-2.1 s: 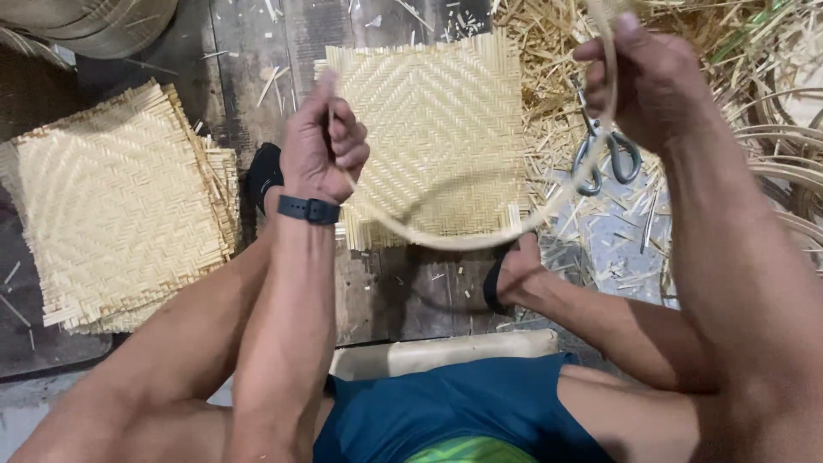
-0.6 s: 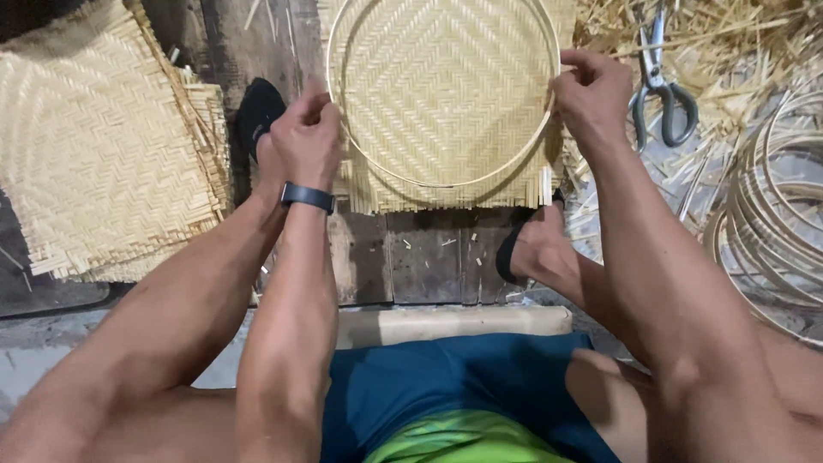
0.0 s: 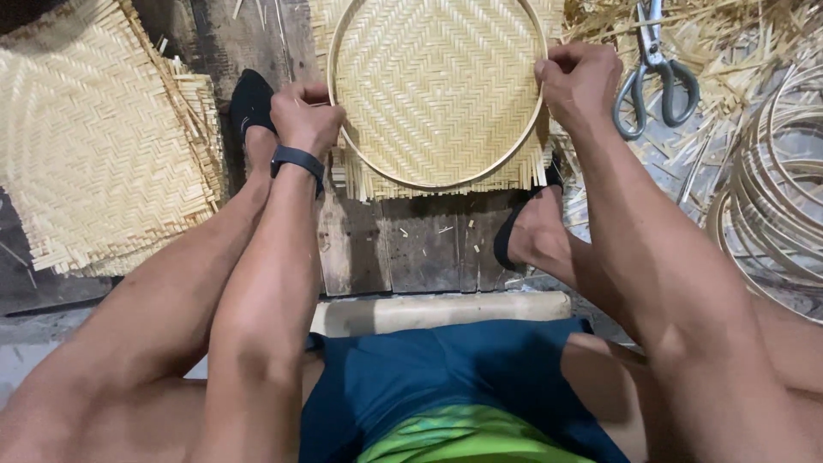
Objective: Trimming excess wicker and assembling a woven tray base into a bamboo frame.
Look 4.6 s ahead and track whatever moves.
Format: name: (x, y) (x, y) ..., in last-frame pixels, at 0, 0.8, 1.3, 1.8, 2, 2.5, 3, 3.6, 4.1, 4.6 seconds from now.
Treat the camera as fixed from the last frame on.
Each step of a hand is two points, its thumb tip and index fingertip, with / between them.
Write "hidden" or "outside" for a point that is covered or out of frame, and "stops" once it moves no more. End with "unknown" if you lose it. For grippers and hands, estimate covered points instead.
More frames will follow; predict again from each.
thin bamboo hoop: (437, 81) (444, 89) (438, 87) (436, 91) (437, 91) (463, 84) (458, 87) (459, 81) (450, 97) (442, 64)
woven bamboo mat: (437, 80) (437, 80) (437, 80) (437, 80) (437, 80) (466, 35) (470, 37) (466, 64) (452, 90) (441, 61)
left hand: (336, 104)/(328, 90) (346, 112)/(333, 100) (338, 110)/(334, 100) (334, 110)/(332, 98) (334, 104)/(332, 93) outside outside outside outside/(379, 28) outside/(326, 25)
right hand: (541, 60)/(548, 54) (546, 68)/(553, 66) (542, 59)/(547, 61) (540, 68)/(547, 80) (542, 69)/(548, 74) (409, 192)/(408, 133) outside outside/(528, 35) outside/(523, 24) outside

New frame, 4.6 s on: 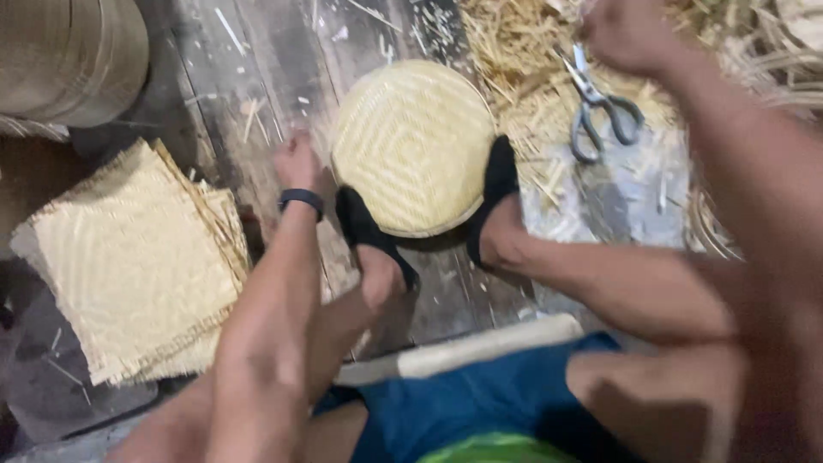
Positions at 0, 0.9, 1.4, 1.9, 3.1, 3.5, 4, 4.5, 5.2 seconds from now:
thin bamboo hoop: (414, 150) (415, 184) (441, 171) (420, 157) (429, 168) (429, 164) (434, 167) (431, 174) (438, 178)
woven bamboo mat: (413, 148) (413, 198) (437, 169) (423, 155) (429, 168) (426, 164) (432, 167) (431, 174) (433, 178)
round wooden mold: hidden (415, 163) (444, 172) (422, 158) (431, 170) (430, 165) (436, 169) (432, 175) (438, 178)
large metal scissors: (595, 103) (595, 103) (613, 115) (593, 162) (525, 128) (538, 123) (519, 114) (537, 123) (550, 128)
left hand: (299, 124)/(308, 147) (254, 167)/(287, 154) (422, 151)/(359, 135) (481, 179)/(463, 123) (459, 223)/(486, 173) (492, 198)/(446, 152) (476, 218)/(457, 160) (437, 224)/(458, 178) (488, 186)/(440, 134)
right hand: (586, 34)/(584, 35) (573, 113)/(531, 127) (599, 153)/(630, 132) (571, 214)/(576, 203) (536, 150)/(564, 126) (536, 147)/(562, 120) (528, 137)/(555, 110) (539, 136)/(564, 120) (545, 149)/(581, 140)

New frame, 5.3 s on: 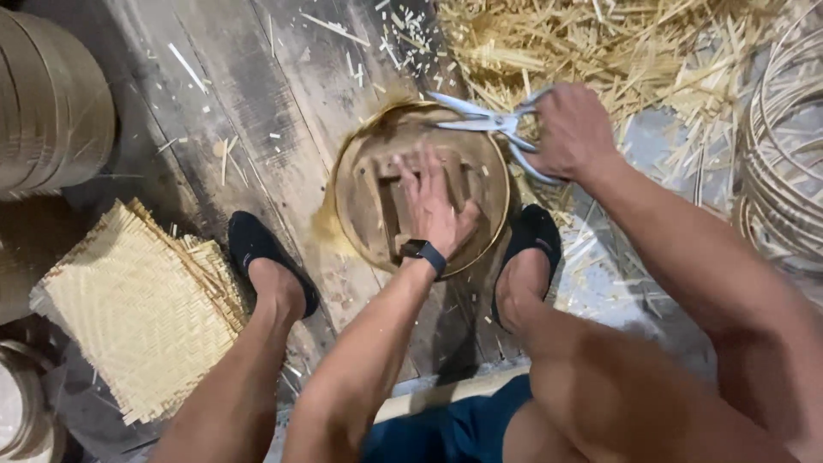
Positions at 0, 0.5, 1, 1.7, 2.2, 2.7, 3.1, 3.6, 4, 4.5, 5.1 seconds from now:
large metal scissors: (507, 126) (495, 118) (511, 125) (514, 129) (500, 123) (486, 125) (496, 126) (584, 98) (562, 121) stops
left hand: (468, 200)/(424, 142) (456, 231)/(453, 161) (438, 248)/(462, 193) (455, 233)/(429, 177) (438, 238)/(438, 185) (424, 245)/(442, 200) (417, 242)/(442, 212) (406, 211)/(424, 193) (469, 120)/(457, 112) (439, 114)/(427, 113) (338, 155)/(335, 160)
right hand: (516, 144)/(556, 118) (513, 143)/(535, 115) (531, 135)/(551, 116) (528, 147)/(545, 123) (517, 130)/(533, 115) (529, 131)/(542, 114) (503, 145)/(519, 106) (576, 131)/(609, 119) (500, 172)/(509, 166) (492, 184)/(500, 186) (495, 198)/(500, 202)

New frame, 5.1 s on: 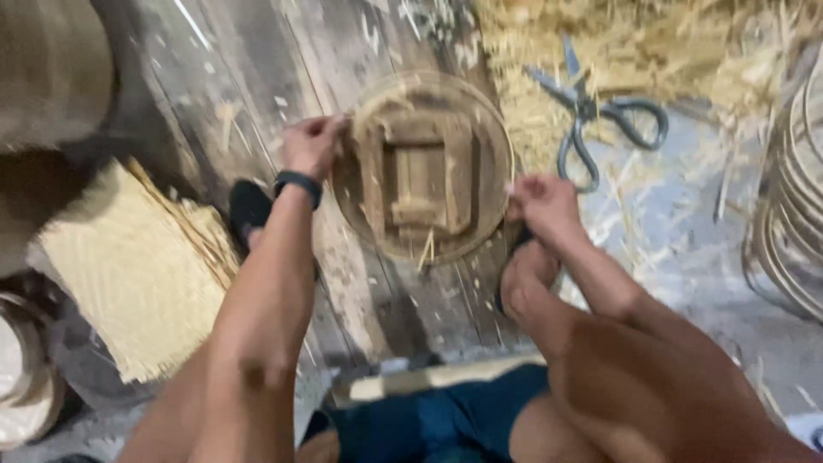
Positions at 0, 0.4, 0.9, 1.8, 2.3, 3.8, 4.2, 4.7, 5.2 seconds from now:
thin bamboo hoop: (423, 167) (413, 165) (412, 166) (377, 129) (383, 149) hidden hidden hidden hidden
woven bamboo mat: hidden hidden hidden (391, 130) (384, 148) hidden hidden hidden hidden
round wooden mold: (422, 170) (413, 165) (412, 166) (425, 149) (558, 165) (406, 138) hidden hidden hidden
woven bamboo mat: (129, 270) (129, 270) (129, 270) (129, 270) (129, 270) (82, 251) (300, 136) (395, 138) (401, 141)
left hand: (344, 135)/(340, 139) (345, 228)/(348, 228) (392, 255)/(390, 256) (322, 207)/(304, 172) (355, 224)/(357, 211) (94, 260)/(98, 262) (335, 268)/(339, 253) (320, 190)/(293, 189) (342, 197)/(326, 199)
right hand: (504, 193)/(508, 197) (538, 201)/(539, 200) (500, 195)/(504, 195) (454, 151)/(442, 134) (656, 159)/(618, 95) (492, 141)/(461, 131) (545, 96)/(507, 100) (476, 144)/(487, 123) (402, 209)/(386, 163)

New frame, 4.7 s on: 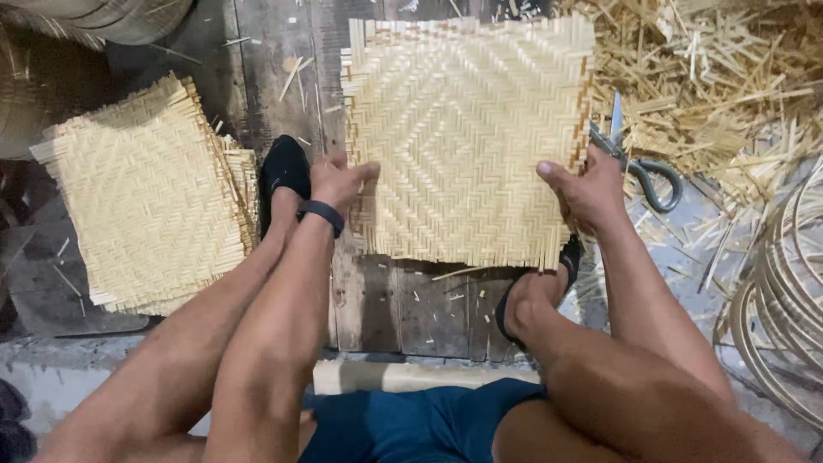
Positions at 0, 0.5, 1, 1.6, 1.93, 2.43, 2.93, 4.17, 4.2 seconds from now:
woven bamboo mat: (465, 141) (468, 144) (454, 127) (458, 129) (525, 146) (464, 128) (467, 128) (465, 139) (465, 139)
left hand: (377, 165)/(349, 156) (391, 180)/(374, 177) (430, 214)/(414, 214) (382, 165)/(366, 167) (485, 241)/(486, 233) (377, 158)/(362, 151) (461, 234)/(452, 243) unknown
right hand: (542, 170)/(554, 155) (460, 206)/(463, 157) (485, 172)/(462, 133) (484, 189)/(461, 154) (477, 193)/(461, 163) (481, 187)/(459, 149) (488, 181)/(468, 144) outside outside

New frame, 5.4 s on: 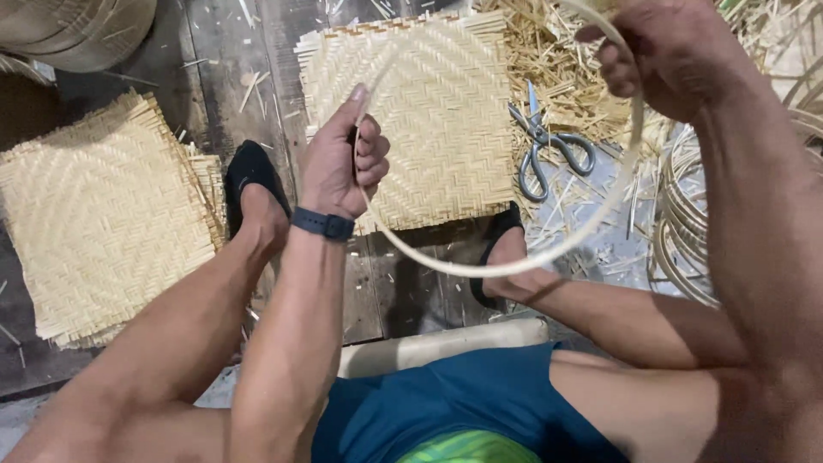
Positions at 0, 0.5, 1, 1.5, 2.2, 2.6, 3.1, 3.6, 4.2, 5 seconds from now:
woven bamboo mat: (409, 122) (409, 122) (409, 122) (409, 122) (409, 122) (409, 122) (409, 122) (408, 131) (401, 125) (405, 142)
thin bamboo hoop: (496, 129) (459, 69) (453, 121) (399, 144) (399, 150) (403, 154) (405, 156) (417, 144) (404, 137) (404, 153)
left hand: (356, 94)/(358, 129) (321, 87)/(348, 115) (318, 76)/(326, 103) (312, 148)/(303, 137) (318, 171)/(307, 165) (321, 176)/(311, 167) (320, 176)/(312, 169) (378, 72)/(366, 84) (387, 56)/(376, 81) (382, 70)/(377, 92)
right hand: (613, 12)/(601, 40) (623, 49)/(573, 71) (577, 48)/(556, 84) (478, 118)/(472, 97) (473, 115)/(480, 108) (476, 119)/(486, 114) (480, 125)/(486, 120) (381, 237)/(378, 178) (402, 56)/(411, 72) (451, 79)/(454, 104)

